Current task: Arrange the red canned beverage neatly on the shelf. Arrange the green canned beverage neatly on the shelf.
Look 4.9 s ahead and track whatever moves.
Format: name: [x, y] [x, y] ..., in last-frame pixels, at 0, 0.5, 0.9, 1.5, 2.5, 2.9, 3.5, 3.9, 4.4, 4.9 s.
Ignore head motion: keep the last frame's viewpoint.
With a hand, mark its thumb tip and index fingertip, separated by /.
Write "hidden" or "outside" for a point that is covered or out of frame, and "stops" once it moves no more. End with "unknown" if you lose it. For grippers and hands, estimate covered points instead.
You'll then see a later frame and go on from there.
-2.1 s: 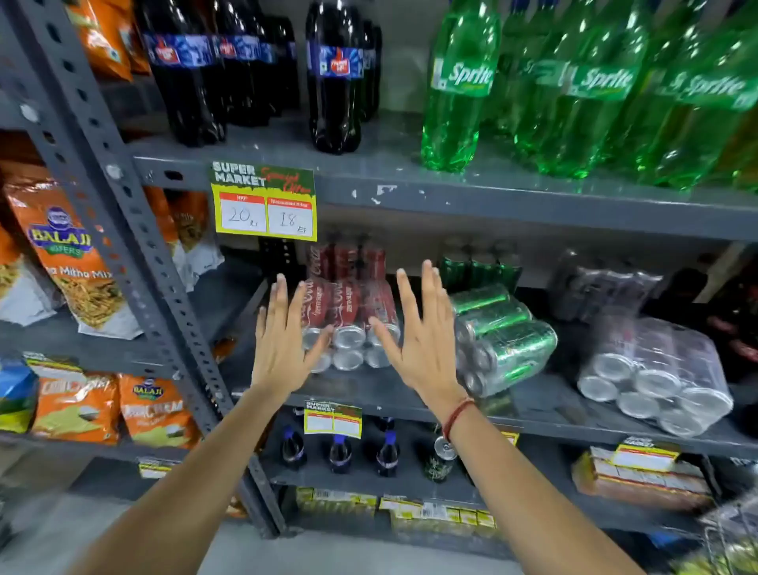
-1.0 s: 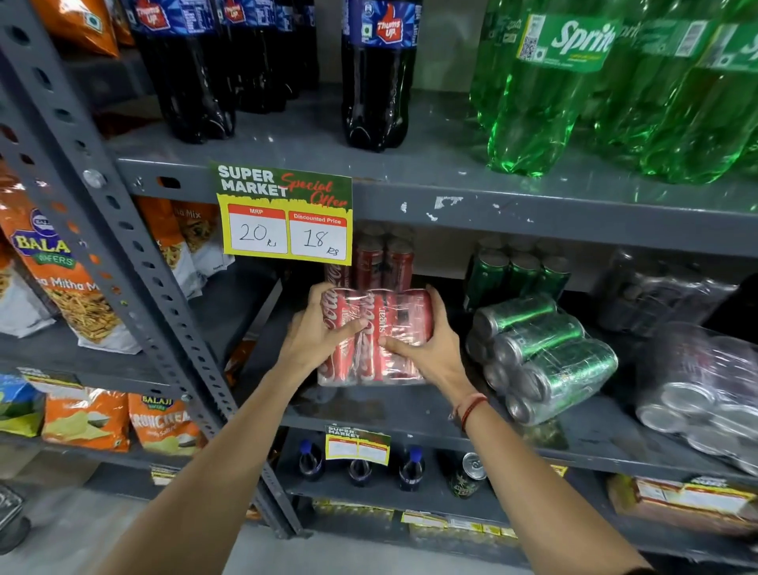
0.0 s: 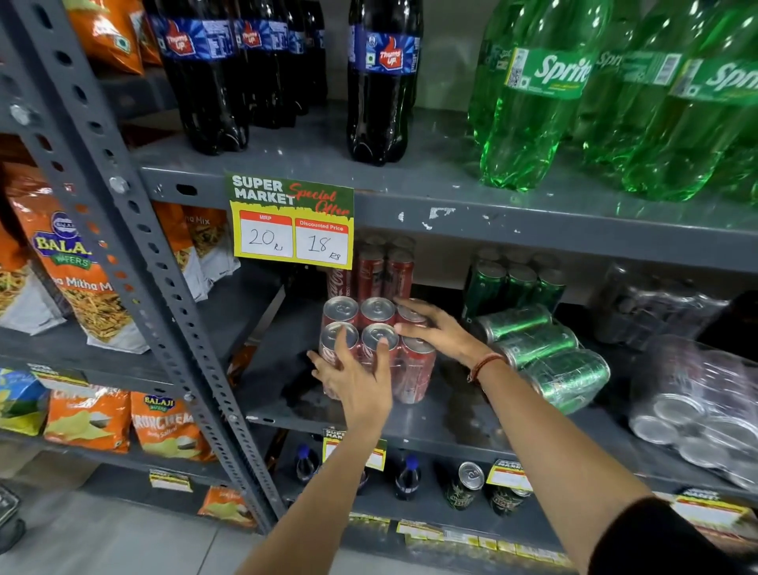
red Coca-Cola can six-pack: [377, 347] [345, 347] [350, 340] [350, 337] [350, 336] [321, 336] stops
green Sprite can six-pack: [542, 359] [542, 359] [542, 359] [542, 359] [542, 359] [542, 359] [526, 367] [535, 350] [536, 367] [536, 372]
left hand: [389, 341]/[345, 325] [343, 309]/[342, 290] [382, 356]/[308, 346] [349, 360]/[319, 306] [316, 356]/[329, 297] [527, 321]/[507, 285] [565, 332]/[542, 309] [547, 323]/[515, 291] [549, 386]/[503, 349] [550, 352]/[503, 321]
right hand: [389, 331]/[393, 304] [323, 364]/[369, 333] [336, 297]/[348, 275] [354, 308]/[377, 280] [371, 329]/[408, 306] [556, 336]/[612, 330] [542, 348]/[586, 354] [541, 365]/[583, 324] [533, 411]/[569, 373] [559, 368]/[554, 327]

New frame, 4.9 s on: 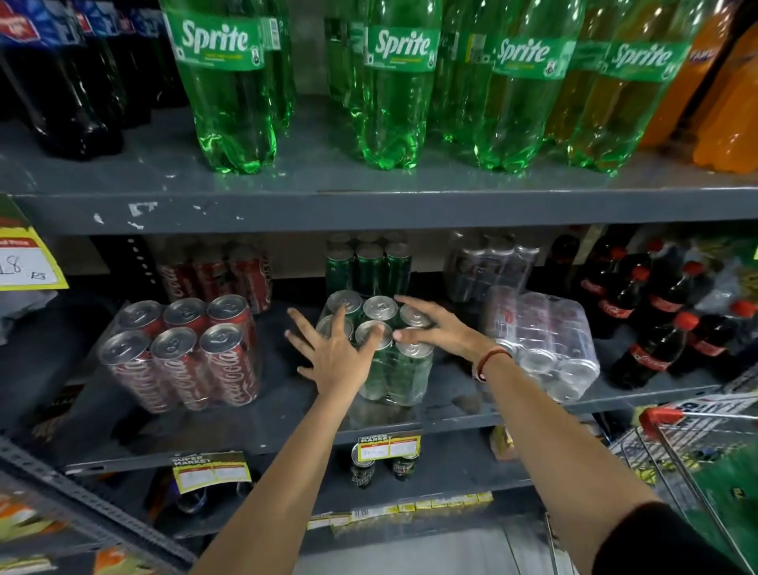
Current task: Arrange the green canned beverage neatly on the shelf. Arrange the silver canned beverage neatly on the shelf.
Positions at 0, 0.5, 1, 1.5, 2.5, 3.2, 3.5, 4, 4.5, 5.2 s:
silver Diet Coke can six-pack: [542, 341] [542, 341] [542, 341] [542, 341] [542, 341] [528, 341] [537, 323] [543, 337] [547, 337] [540, 330]
left hand: [381, 325]/[343, 304] [382, 315]/[383, 290] [373, 348]/[334, 333] [355, 331]/[319, 312] [502, 287]/[471, 262] [534, 314]/[499, 282] [536, 310]/[500, 269] [521, 356]/[501, 318] [547, 324]/[527, 305] [532, 294]/[524, 278]
right hand: [388, 340]/[389, 300] [331, 361]/[395, 336] [378, 293]/[390, 268] [372, 317]/[378, 290] [536, 297]/[560, 281] [550, 314]/[578, 298] [554, 309]/[584, 280] [555, 363]/[597, 329] [576, 323]/[570, 289] [526, 336]/[567, 312]

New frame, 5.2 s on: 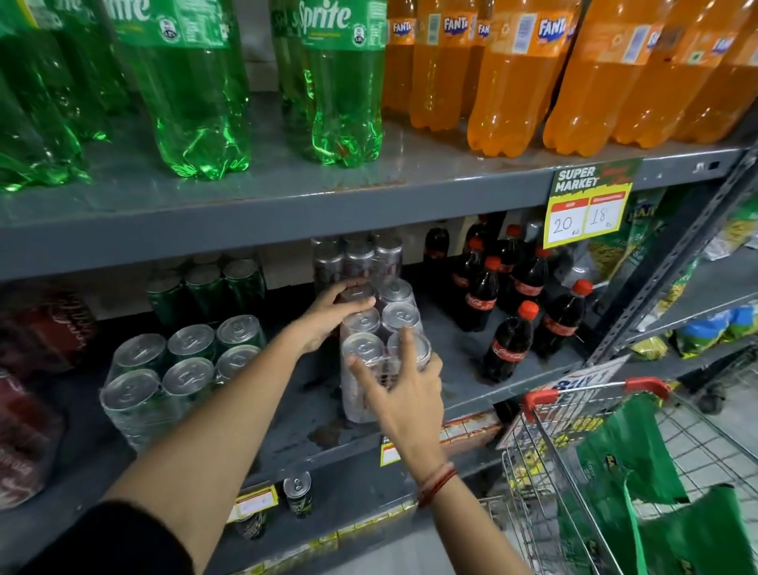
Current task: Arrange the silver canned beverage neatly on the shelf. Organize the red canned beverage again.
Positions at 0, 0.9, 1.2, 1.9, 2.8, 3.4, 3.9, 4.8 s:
green Sprite can six-pack: [184, 382] [184, 382] [184, 382] [184, 382] [184, 382] [184, 382] [196, 391] [192, 428]
silver Diet Coke can six-pack: [381, 344] [377, 336] [381, 337] [383, 340] [397, 361] [404, 357] stops
left hand: [377, 303]/[372, 284] [421, 358]/[319, 328] [374, 365]/[317, 292] [376, 370]/[344, 292] [391, 406]/[350, 319] [280, 339]/[231, 268] [167, 443]/[139, 341] [161, 478]/[135, 376]
right hand: [353, 358]/[406, 320] [377, 313]/[388, 280] [378, 319]/[417, 288] [400, 355]/[408, 290] [424, 379]/[415, 308] [331, 357]/[348, 267] [208, 429]/[223, 332] [216, 458]/[222, 359]

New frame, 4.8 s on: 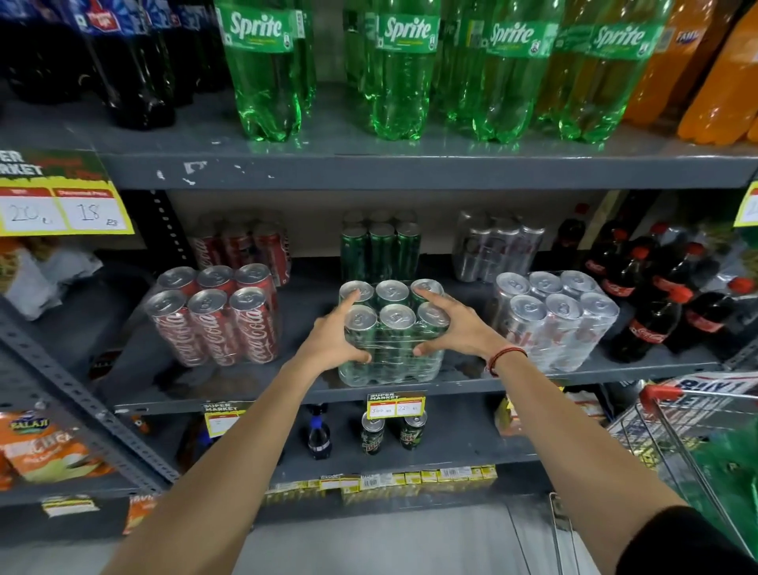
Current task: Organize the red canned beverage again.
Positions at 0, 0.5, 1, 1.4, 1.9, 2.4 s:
red Coca-Cola can six-pack: [216, 314] [216, 314] [240, 317] [244, 316] [244, 332] [242, 336]
left hand: [374, 359]/[357, 288] [250, 303]/[224, 246] [199, 343]/[181, 273] [202, 342]/[182, 278] [197, 361]/[173, 294] [196, 368]/[171, 300]
right hand: [412, 354]/[414, 288] [282, 307]/[302, 236] [215, 336]/[242, 270] [226, 333]/[245, 274] [222, 356]/[241, 290] [221, 362]/[241, 294]

